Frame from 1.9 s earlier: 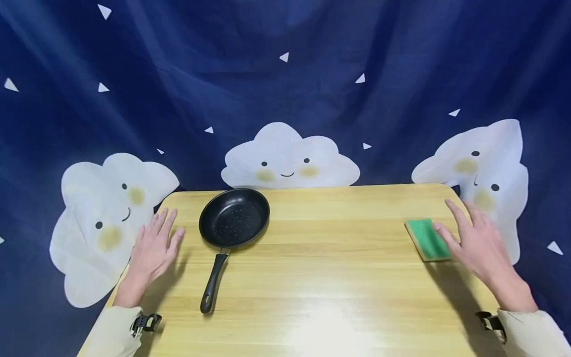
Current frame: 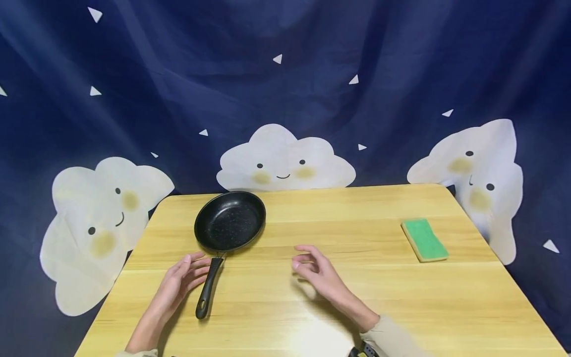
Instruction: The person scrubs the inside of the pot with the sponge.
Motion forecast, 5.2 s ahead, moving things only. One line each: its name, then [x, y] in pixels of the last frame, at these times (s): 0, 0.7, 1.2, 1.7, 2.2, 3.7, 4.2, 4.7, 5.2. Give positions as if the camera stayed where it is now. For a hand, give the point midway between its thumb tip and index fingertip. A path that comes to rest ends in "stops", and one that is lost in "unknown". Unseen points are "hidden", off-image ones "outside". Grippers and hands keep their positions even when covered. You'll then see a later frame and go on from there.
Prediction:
black frying pan: [230, 225] [230, 225] [230, 225] [230, 225] [231, 226] [269, 224] [287, 224] [305, 225] [304, 225]
left hand: [194, 256] [205, 261] [211, 265] [213, 267] [215, 267] [263, 267] [286, 268] [305, 269] [305, 268]
right hand: [293, 258] [237, 288] [209, 301] [201, 302] [202, 301] [259, 303] [284, 305] [304, 307] [307, 304]

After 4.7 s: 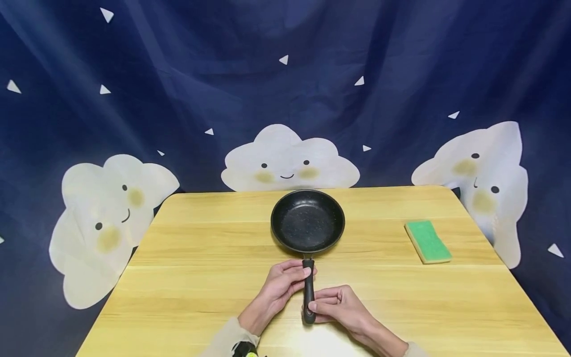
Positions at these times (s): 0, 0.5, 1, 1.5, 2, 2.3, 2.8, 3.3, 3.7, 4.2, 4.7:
green and yellow sponge: [428, 242] [428, 242] [428, 242] [428, 242] [428, 242] [428, 242] [428, 242] [416, 237] [409, 231] [384, 226] [361, 226]
right hand: [306, 306] [309, 303] [319, 301] [348, 254] [380, 220] [402, 213] [415, 226] [420, 232] [411, 226] [388, 221] [367, 222]

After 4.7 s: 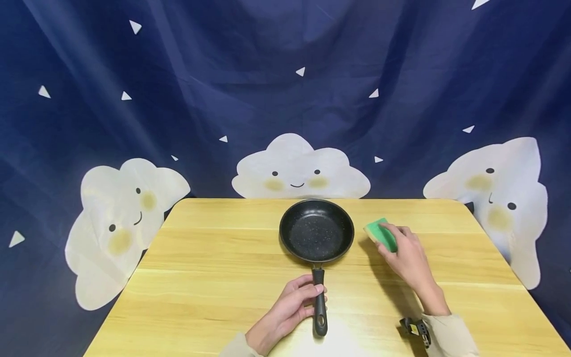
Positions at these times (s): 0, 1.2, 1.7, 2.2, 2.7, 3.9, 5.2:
green and yellow sponge: [383, 236] [327, 233] [326, 237] [323, 242] [319, 245] [309, 247] [298, 244]
right hand: [379, 233] [326, 235] [327, 238] [326, 242] [325, 245] [312, 249] [296, 243]

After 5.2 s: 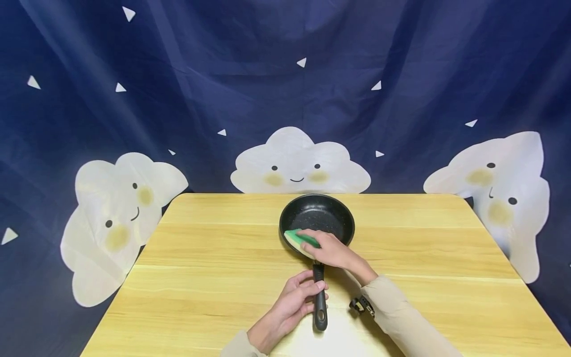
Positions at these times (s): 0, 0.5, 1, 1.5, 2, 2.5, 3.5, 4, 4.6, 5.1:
green and yellow sponge: [302, 242] [298, 238] [294, 233] [292, 227] [292, 218] [294, 213] [302, 205] [309, 204] [315, 208] [319, 213]
right hand: [297, 239] [292, 236] [288, 233] [286, 227] [286, 220] [289, 217] [299, 211] [307, 209] [314, 216] [319, 220]

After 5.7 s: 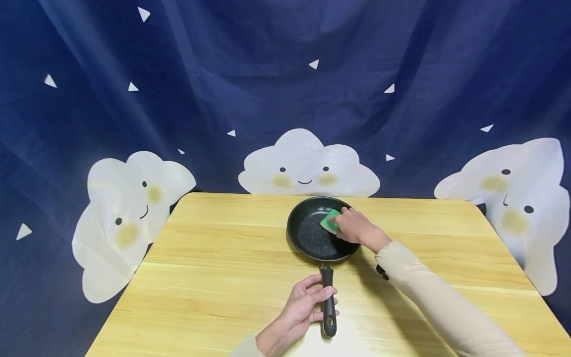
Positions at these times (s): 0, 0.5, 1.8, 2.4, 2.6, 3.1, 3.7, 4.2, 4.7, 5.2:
green and yellow sponge: [332, 222] [333, 225] [330, 234] [328, 235] [327, 236] [326, 238] [324, 241] [322, 242] [321, 243] [316, 243]
right hand: [332, 228] [333, 232] [332, 241] [332, 242] [333, 246] [333, 249] [333, 250] [329, 253] [321, 252] [313, 251]

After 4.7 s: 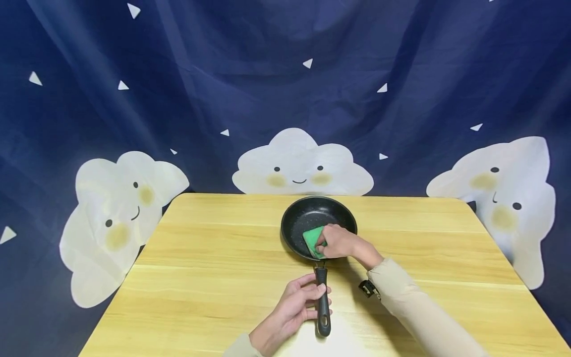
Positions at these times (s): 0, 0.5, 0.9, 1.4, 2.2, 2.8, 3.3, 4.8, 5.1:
green and yellow sponge: [316, 242] [311, 242] [303, 240] [299, 237] [294, 229] [293, 227] [293, 224] [302, 210] [305, 208]
right hand: [316, 252] [308, 250] [299, 248] [295, 243] [289, 232] [289, 227] [289, 226] [304, 217] [307, 216]

